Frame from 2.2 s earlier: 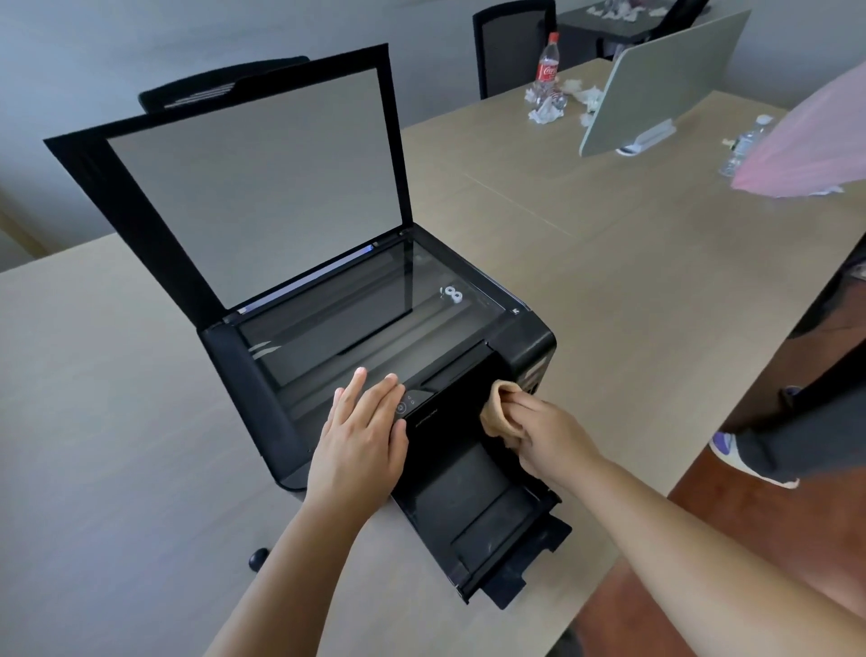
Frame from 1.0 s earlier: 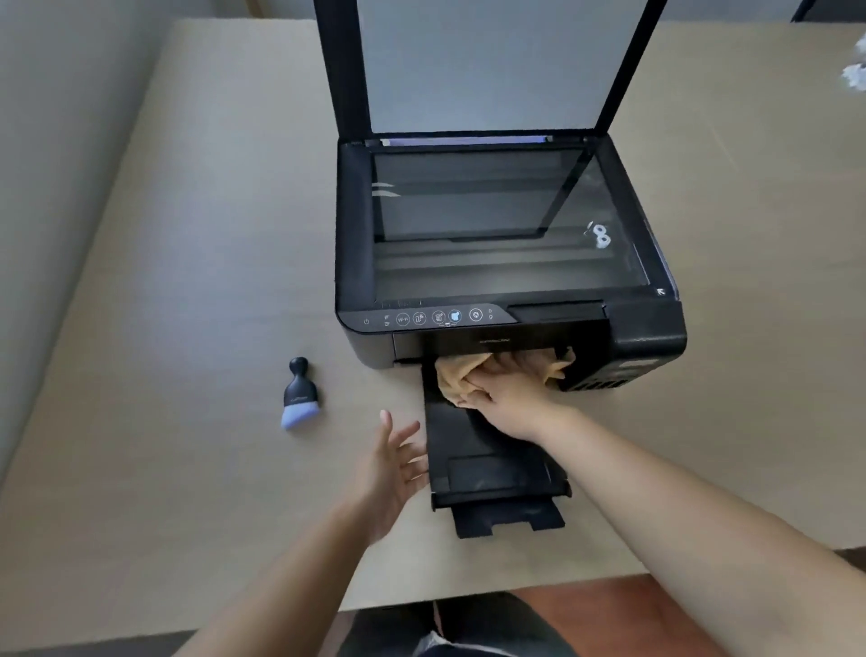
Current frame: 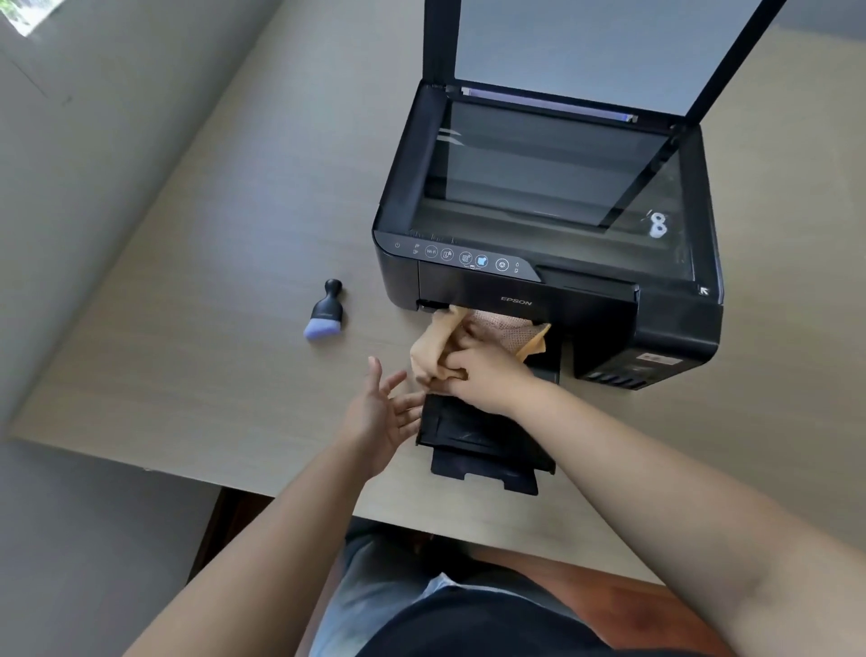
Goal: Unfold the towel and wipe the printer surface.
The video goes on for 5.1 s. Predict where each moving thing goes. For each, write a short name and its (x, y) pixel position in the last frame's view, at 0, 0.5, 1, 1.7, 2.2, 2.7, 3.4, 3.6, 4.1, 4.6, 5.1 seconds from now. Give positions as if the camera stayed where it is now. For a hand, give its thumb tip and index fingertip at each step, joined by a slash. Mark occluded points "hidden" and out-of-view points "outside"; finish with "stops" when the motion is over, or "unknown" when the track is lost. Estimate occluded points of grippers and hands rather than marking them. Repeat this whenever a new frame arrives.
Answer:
orange towel: (463, 336) (523, 359) (538, 366) (546, 374) (535, 384) (514, 374) (505, 349) (514, 340) (494, 356) (480, 331) (537, 368)
left hand: (379, 356)/(416, 371) (410, 365)/(435, 384) (421, 405)/(438, 391) (419, 402)/(438, 390) (418, 404)/(434, 392) (420, 402)/(439, 391) stops
right hand: (431, 383)/(435, 378) (510, 408)/(529, 414) (540, 417)/(552, 421) (539, 392)/(540, 389) (538, 411)/(536, 412) (507, 402)/(507, 405) (510, 341)/(524, 328) (508, 338)/(524, 340) (457, 390)/(450, 364) (460, 327)/(465, 326) (539, 376)/(536, 367)

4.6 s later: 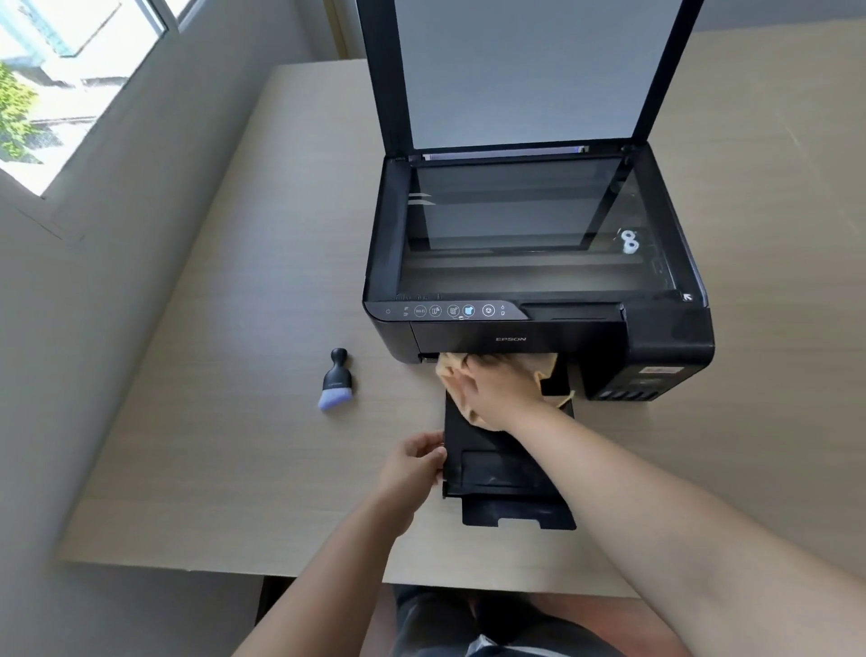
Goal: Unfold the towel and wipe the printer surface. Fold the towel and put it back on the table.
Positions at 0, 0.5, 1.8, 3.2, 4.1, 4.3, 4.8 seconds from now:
orange towel: (484, 373) (548, 398) (577, 365) (224, 421) (196, 406) (226, 431) (238, 427)
left hand: (439, 454)/(460, 443) (439, 455)/(458, 443) (582, 319)/(535, 321) (166, 474)/(161, 461) (128, 490)/(111, 483) (149, 500)/(147, 488) (148, 473)/(150, 464)
right hand: (464, 372)/(469, 370) (550, 406)/(546, 397) (614, 287)/(591, 289) (249, 385)/(265, 367) (307, 372)/(298, 369) (308, 373)/(301, 377) (277, 344)/(266, 351)

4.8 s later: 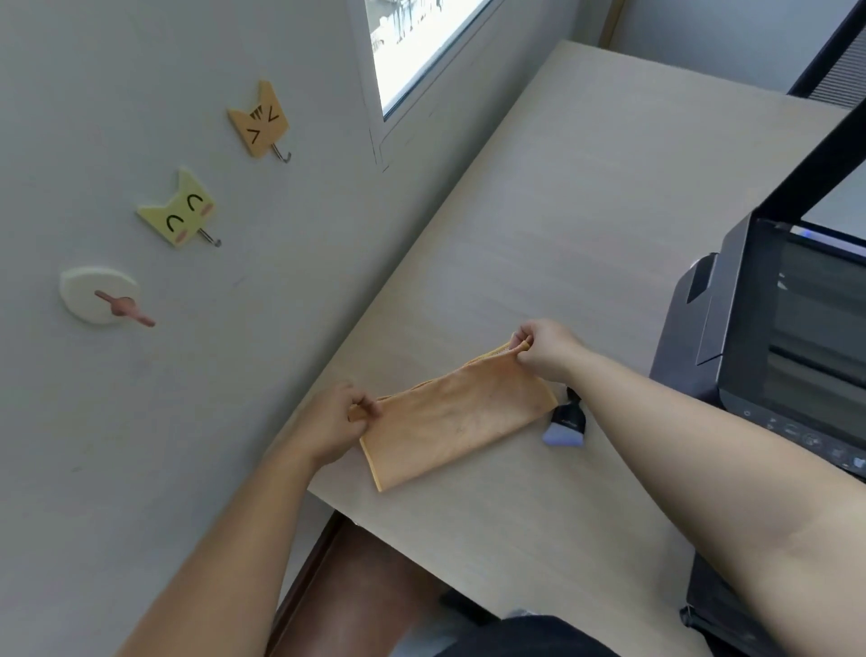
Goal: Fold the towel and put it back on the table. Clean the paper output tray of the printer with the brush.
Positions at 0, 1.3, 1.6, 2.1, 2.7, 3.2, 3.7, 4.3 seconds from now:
orange towel: (453, 417) (498, 348) (549, 267) (515, 350) stops
black brush with purple bristles: (568, 419) (568, 419) (568, 419) (568, 419) (564, 418) (673, 509) outside outside
left hand: (367, 425)/(379, 421) (473, 320)/(469, 327) (517, 244)/(519, 242) (476, 364)/(463, 363) (544, 411)/(542, 368) (614, 447)/(613, 413) (681, 551)/(696, 516) (667, 574)/(691, 537)
right hand: (527, 355)/(510, 356) (552, 337)/(551, 351) (599, 249)/(606, 250) (533, 401)/(538, 399) (560, 403)/(591, 387) (667, 497)/(696, 500) (816, 649)/(822, 640) outside

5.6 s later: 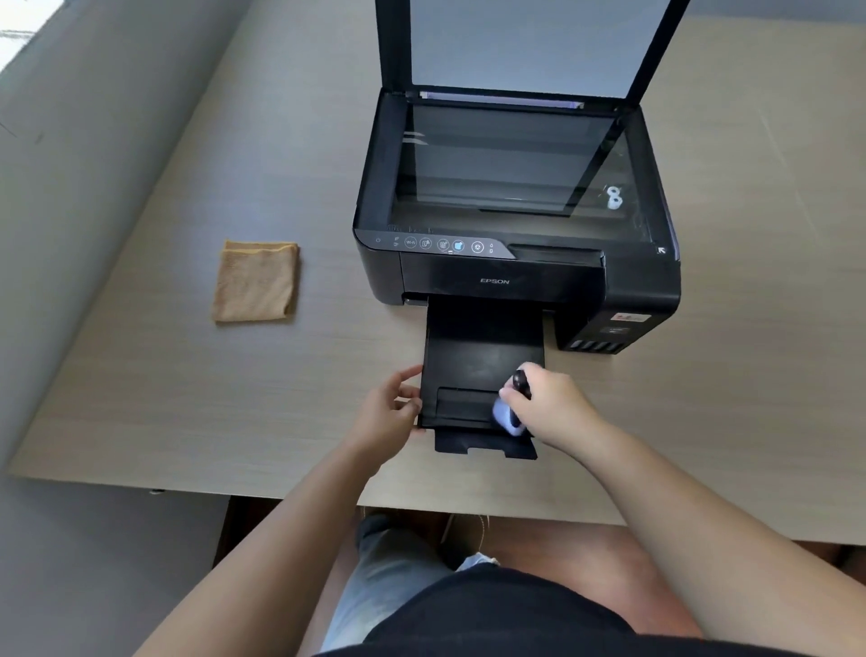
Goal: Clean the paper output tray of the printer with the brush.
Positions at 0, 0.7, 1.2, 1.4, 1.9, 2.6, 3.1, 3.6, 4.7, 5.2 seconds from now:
black brush with purple bristles: (513, 405) (446, 427) (435, 424) (548, 438) (482, 427) (495, 396) (519, 404) (469, 444) (610, 390) (416, 346)
left hand: (414, 399)/(423, 367) (414, 400)/(423, 369) (415, 401)/(422, 373) (415, 398)/(424, 369) (413, 403)/(422, 371) (414, 404)/(422, 383) (414, 405)/(420, 384) (417, 407)/(423, 385) (414, 405)/(421, 383) (350, 385)/(355, 368)
right hand: (508, 386)/(515, 395) (436, 404)/(446, 413) (423, 407)/(430, 410) (540, 419)/(550, 430) (469, 406)/(479, 419) (490, 387)/(491, 394) (516, 377)/(521, 385) (465, 419)/(466, 429) (607, 393)/(602, 388) (422, 345)/(428, 331)

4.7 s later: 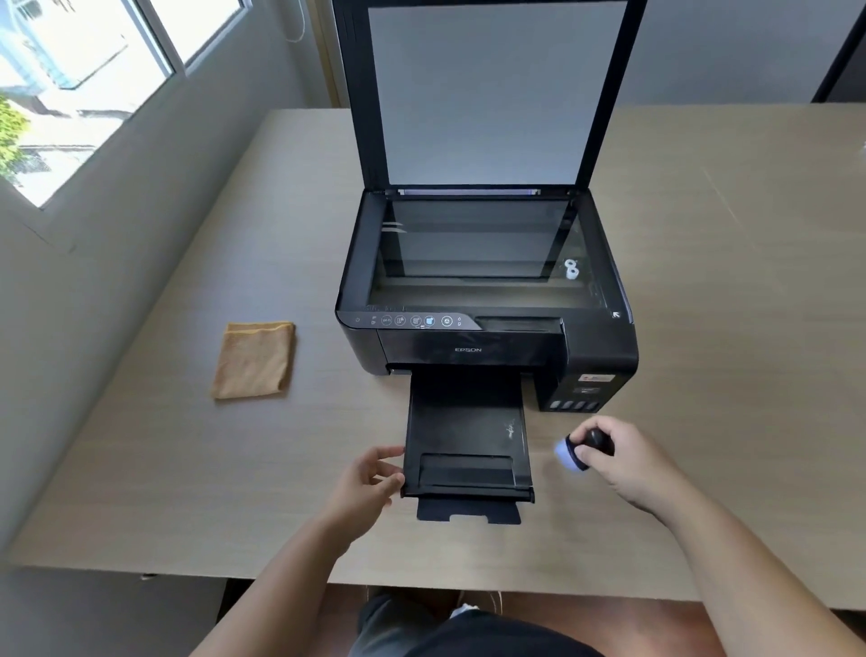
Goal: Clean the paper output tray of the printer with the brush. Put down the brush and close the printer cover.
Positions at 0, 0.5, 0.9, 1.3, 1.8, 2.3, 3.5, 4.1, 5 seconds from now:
black brush with purple bristles: (580, 451) (393, 417) (315, 409) (316, 390) (315, 388) (303, 367) (303, 367) (303, 367) hidden
printer scanner cover: (487, 95) (487, 95) (487, 95) (487, 95) (487, 95) (487, 95) (486, 115) (485, 150) (477, 241)
left hand: (399, 474)/(405, 451) (337, 457)/(342, 439) (275, 441)/(286, 421) (253, 403)/(266, 386) (281, 386)/(281, 350) (278, 280)/(280, 252) (340, 30)/(334, 8) (314, 79)/(321, 98) (327, 259)/(329, 269)
right hand: (580, 454)/(574, 449) (398, 415)/(404, 401) (315, 398)/(313, 394) (309, 369)/(315, 364) (311, 364)/(317, 356) (285, 280)/(276, 264) (636, 9)/(626, 34) (680, 61)/(671, 85) (639, 280)/(644, 273)

